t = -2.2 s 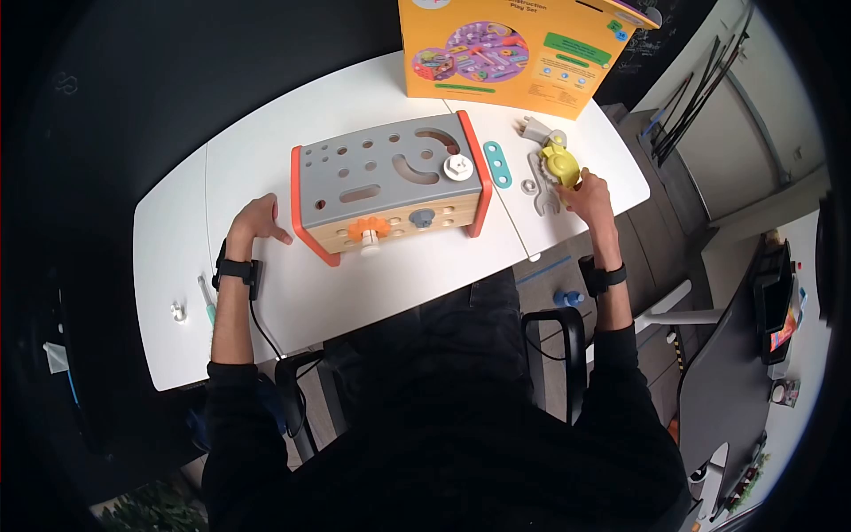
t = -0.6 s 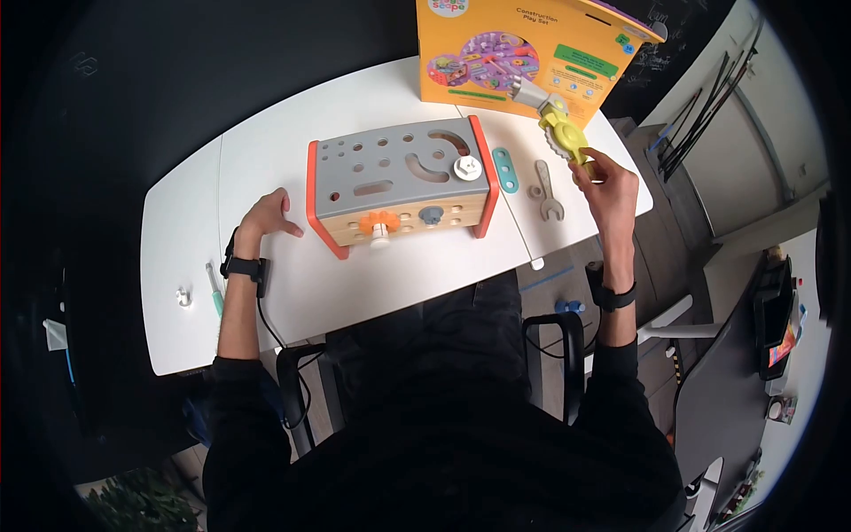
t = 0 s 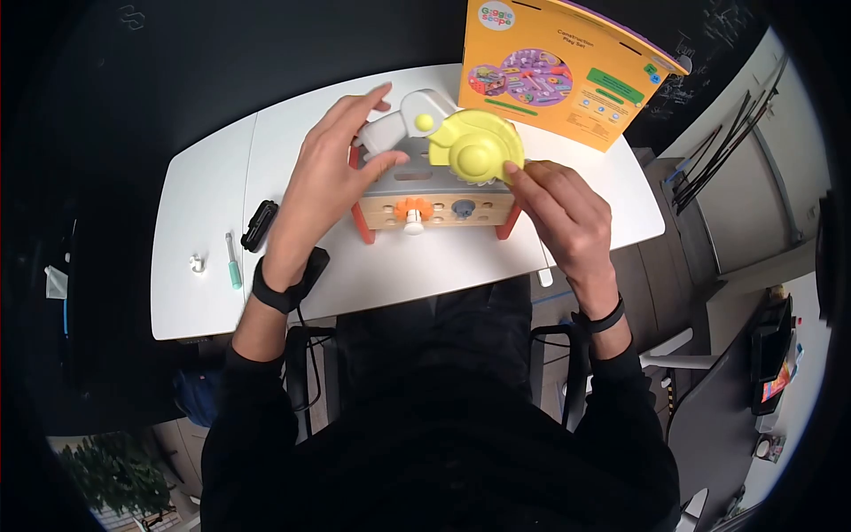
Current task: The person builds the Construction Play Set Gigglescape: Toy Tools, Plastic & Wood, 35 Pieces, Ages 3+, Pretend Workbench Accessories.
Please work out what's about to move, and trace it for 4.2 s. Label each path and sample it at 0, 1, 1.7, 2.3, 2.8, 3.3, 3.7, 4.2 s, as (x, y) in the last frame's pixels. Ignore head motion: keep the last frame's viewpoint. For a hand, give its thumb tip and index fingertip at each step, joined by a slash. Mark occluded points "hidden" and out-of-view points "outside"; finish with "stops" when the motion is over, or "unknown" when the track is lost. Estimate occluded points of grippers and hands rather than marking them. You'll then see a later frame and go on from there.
yellow and gray toy circular saw: (452, 138) (355, 118) (353, 126) (356, 127) (354, 126) stops
wooden toy workbench with gray top: (435, 193) (435, 176) stops
left hand: (403, 158)/(394, 87) (354, 135)/(365, 115) (354, 150)/(360, 123) (355, 148)/(367, 124) (374, 137)/(365, 120) (372, 137)/(361, 122) (356, 143)/(362, 123) (361, 143)/(367, 124)
right hand: (531, 194)/(519, 158) (498, 185)/(516, 156) (525, 192)/(540, 171) (547, 231)/(562, 192) (546, 236)/(570, 190) (549, 233)/(570, 198) (548, 235)/(570, 204) (533, 204)/(547, 189)

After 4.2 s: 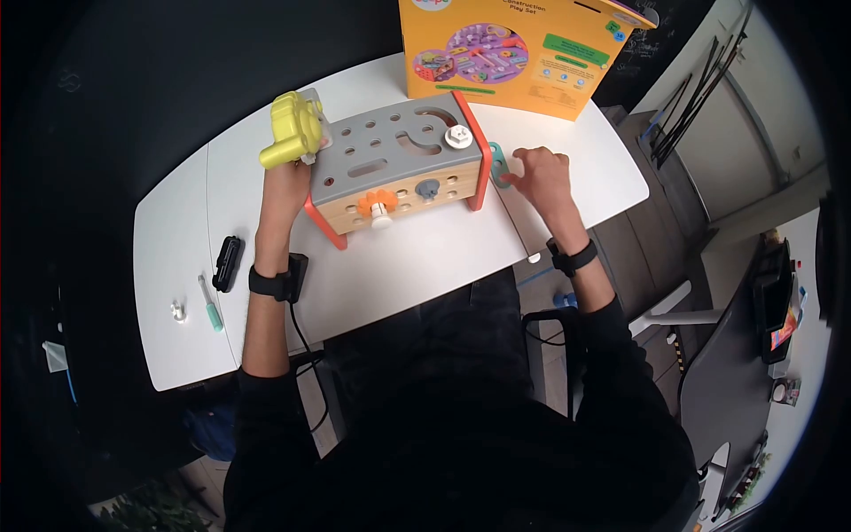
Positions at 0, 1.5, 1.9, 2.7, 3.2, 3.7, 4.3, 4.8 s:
teal three-hole strip: (499, 165) (354, 172) (348, 165) stops
gray toy wrench: (536, 174) (536, 174) (536, 174) (536, 174) (544, 186) (551, 203) (446, 236) (442, 221)
small gray toy nut: (529, 186) (529, 186) (529, 186) (529, 183) (480, 200) (427, 219) (390, 226) (390, 226)
left hand: (313, 144)/(316, 124) (387, 218)/(370, 167) (387, 216)/(357, 162) (534, 242)/(538, 198) (532, 245)/(527, 192) (437, 279)/(428, 225) (460, 307)/(468, 247) (436, 268)/(437, 219)
right hand: (507, 177)/(520, 159) (394, 181)/(384, 152) (502, 123)/(500, 114) (551, 213)/(548, 193) (557, 211)/(556, 200) (570, 218)/(569, 207) (479, 248)/(476, 237) (505, 238)/(512, 224)

